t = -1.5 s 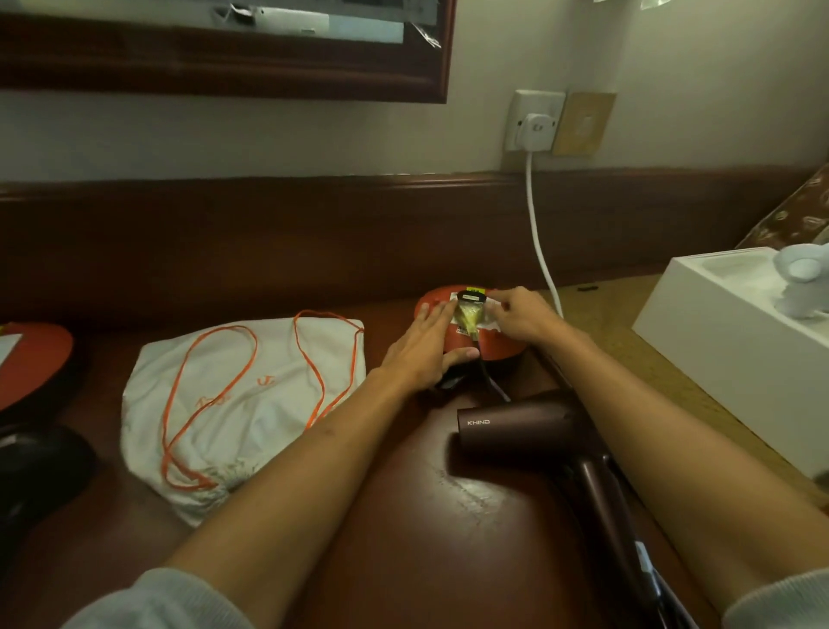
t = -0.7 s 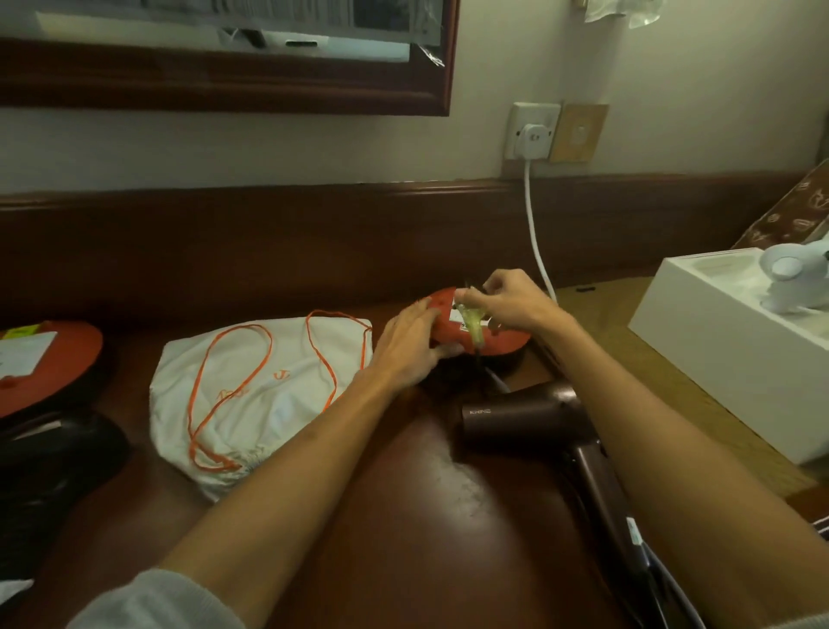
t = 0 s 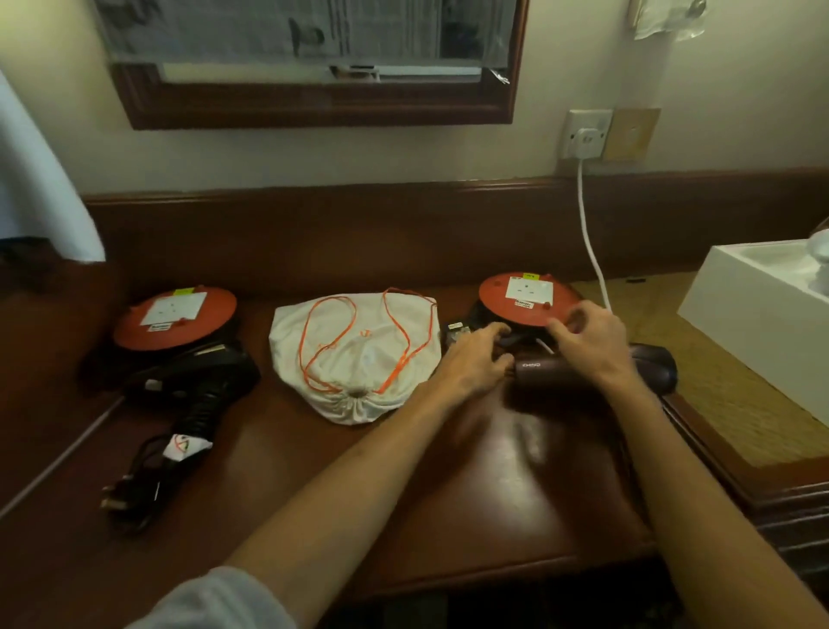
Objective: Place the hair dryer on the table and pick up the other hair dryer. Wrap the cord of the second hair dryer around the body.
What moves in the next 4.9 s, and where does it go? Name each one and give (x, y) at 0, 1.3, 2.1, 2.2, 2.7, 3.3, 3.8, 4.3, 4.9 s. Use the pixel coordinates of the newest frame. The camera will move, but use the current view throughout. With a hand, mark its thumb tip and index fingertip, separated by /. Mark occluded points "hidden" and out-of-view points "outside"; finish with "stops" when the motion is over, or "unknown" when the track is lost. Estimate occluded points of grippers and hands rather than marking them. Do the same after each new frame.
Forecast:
purple-brown hair dryer with cord: (609, 374) (466, 352) (427, 395) (426, 393) (433, 389) (433, 394) (411, 422) (395, 439) (405, 446)
left hand: (508, 359)/(504, 331) (491, 358)/(487, 319) (431, 374)/(422, 355) (430, 367)/(425, 353) (429, 362)/(420, 342) (437, 401)/(431, 354) (415, 429)/(405, 391) (406, 456)/(407, 415) (407, 469)/(410, 427)
right hand: (546, 320)/(562, 318) (522, 346)/(535, 300) (457, 425)/(459, 361) (455, 410)/(446, 357) (440, 434)/(427, 397) (451, 473)/(426, 442) (453, 477)/(477, 498) (498, 545)/(491, 568) (532, 450)/(536, 478)

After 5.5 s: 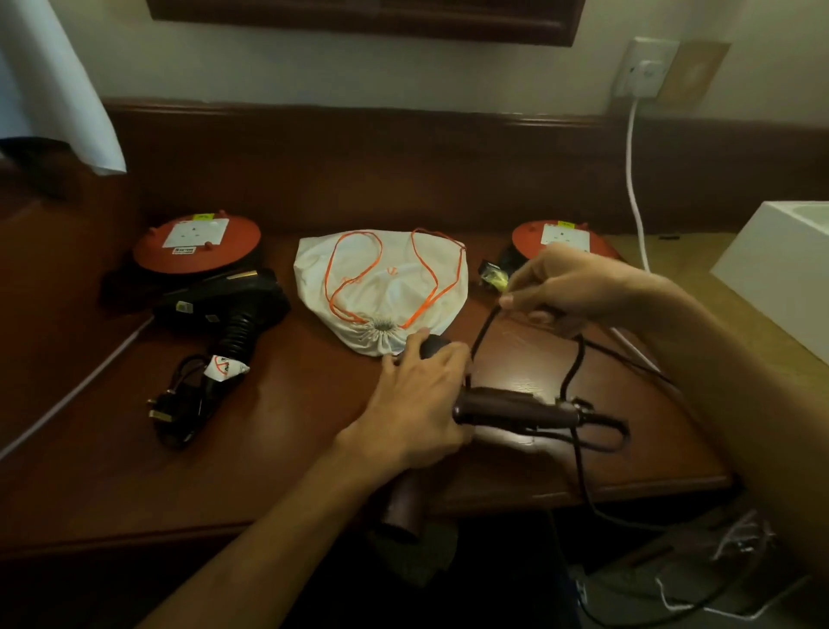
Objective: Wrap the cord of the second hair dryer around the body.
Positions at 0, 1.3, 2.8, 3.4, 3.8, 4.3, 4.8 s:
purple-brown hair dryer with cord: (460, 410) (441, 377) (430, 381) (433, 397) (441, 429) (438, 421) (431, 418)
left hand: (472, 430)/(470, 373) (470, 393)/(483, 346) (457, 397)/(457, 341) (461, 419)/(471, 360) (448, 446)/(487, 397) (509, 440)/(467, 392) (495, 407)/(477, 368)
right hand: (501, 300)/(504, 318) (510, 462)/(485, 448) (497, 423)/(487, 429) (501, 431)/(492, 438) (483, 409)/(504, 410) (473, 372)/(468, 357) (499, 399)/(488, 399)

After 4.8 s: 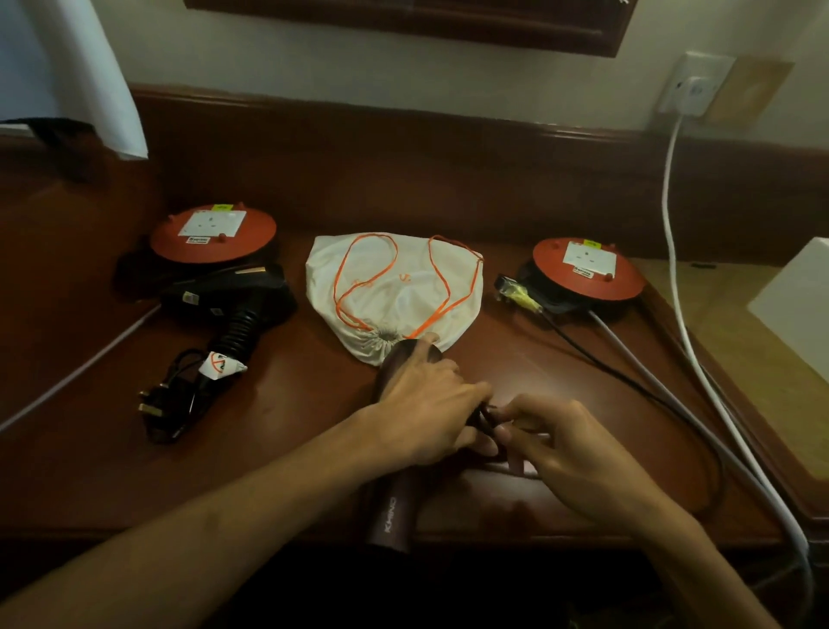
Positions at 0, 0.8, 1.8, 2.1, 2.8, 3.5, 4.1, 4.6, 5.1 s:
purple-brown hair dryer with cord: (425, 441) (419, 412) (404, 393) (402, 398) (406, 429) (385, 414) (377, 414) (364, 405) (375, 418)
left hand: (495, 436)/(480, 392) (458, 431)/(456, 379) (457, 373)/(453, 345) (455, 370)/(442, 345) (463, 437)/(456, 378) (438, 385)/(445, 357) (426, 407)/(427, 374) (407, 371)/(405, 345) (433, 430)/(423, 372)
right hand: (499, 430)/(487, 430) (492, 422)/(499, 428) (499, 399)/(514, 416) (473, 447)/(460, 427) (485, 416)/(503, 418) (472, 414)/(445, 419) (461, 431)/(437, 405) (419, 431)/(414, 377) (461, 426)/(476, 423)

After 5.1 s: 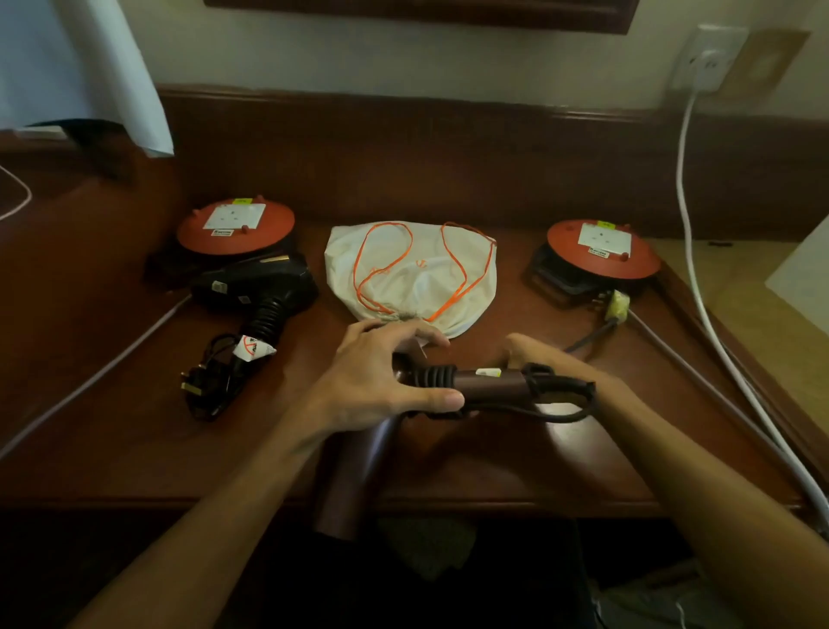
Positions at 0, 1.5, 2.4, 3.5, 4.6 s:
purple-brown hair dryer with cord: (402, 393) (361, 400) (373, 398) (368, 394) (364, 388)
left hand: (460, 398)/(447, 346) (410, 368)/(414, 339) (446, 382)/(435, 349) (444, 336)/(437, 330) (435, 356)/(410, 335)
right hand: (483, 402)/(497, 398) (434, 425)/(452, 469) (441, 352)/(462, 372) (446, 382)/(436, 351) (481, 349)/(478, 334)

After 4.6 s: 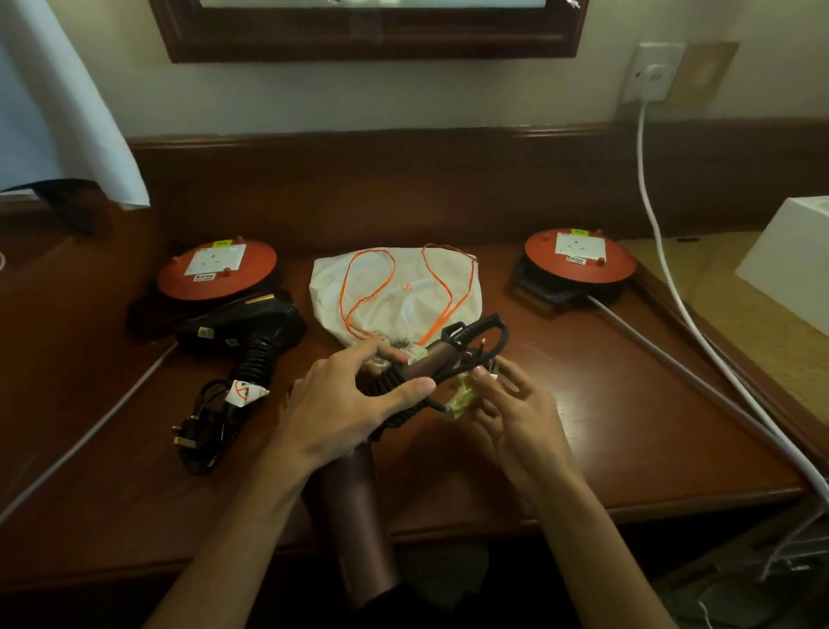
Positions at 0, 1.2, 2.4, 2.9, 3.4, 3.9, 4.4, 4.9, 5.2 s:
purple-brown hair dryer with cord: (363, 421) (385, 432) (403, 418) (428, 434) (416, 411) (442, 391) (575, 360) (632, 325) (636, 324)
left hand: (430, 383)/(403, 362) (441, 351)/(415, 364) (480, 359)/(450, 385) (450, 424)/(423, 366) (429, 402)/(397, 338) (440, 414)/(401, 343) (536, 366)/(522, 318) (598, 323)/(592, 285) (601, 323)/(595, 284)
right hand: (474, 369)/(470, 354) (496, 359)/(477, 339) (507, 401)/(528, 286) (533, 449)/(532, 398) (475, 455)/(489, 414) (464, 438)/(458, 353) (566, 394)/(586, 330) (629, 351)/(659, 296) (628, 350)/(659, 296)

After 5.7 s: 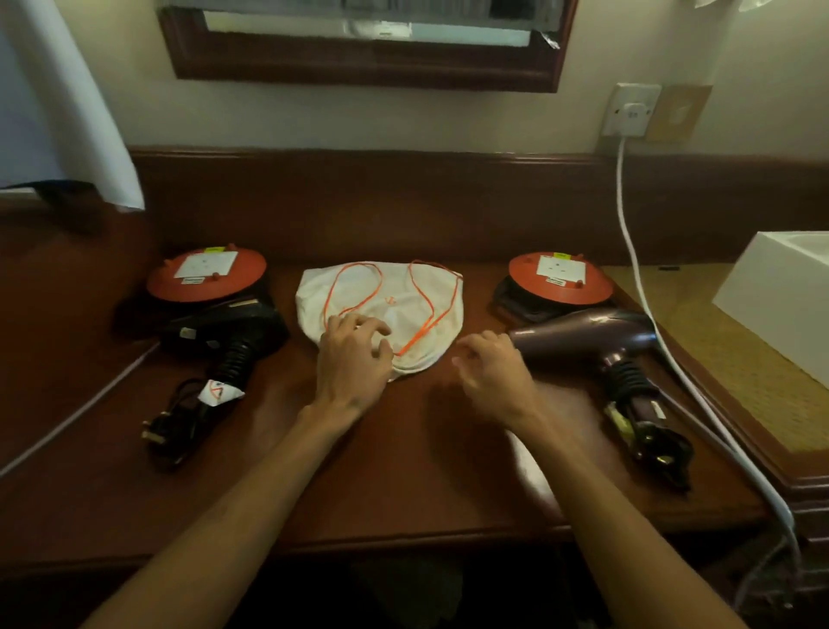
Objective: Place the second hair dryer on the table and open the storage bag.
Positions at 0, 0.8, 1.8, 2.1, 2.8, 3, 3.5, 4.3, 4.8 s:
left hand: (383, 341)/(385, 331) (375, 352)/(367, 340) (364, 348)/(370, 339) (338, 355)/(368, 323) (345, 353)/(333, 318) (321, 339)/(334, 328) (294, 336)/(299, 325) (300, 345)/(303, 311) (270, 336)/(267, 319)
right hand: (456, 359)/(457, 346) (379, 359)/(391, 353) (387, 352)/(383, 327) (416, 336)/(401, 325) (413, 326)/(399, 309) (436, 328)/(436, 309) (452, 318)/(447, 307) (450, 306)/(473, 302) (482, 327)/(479, 321)

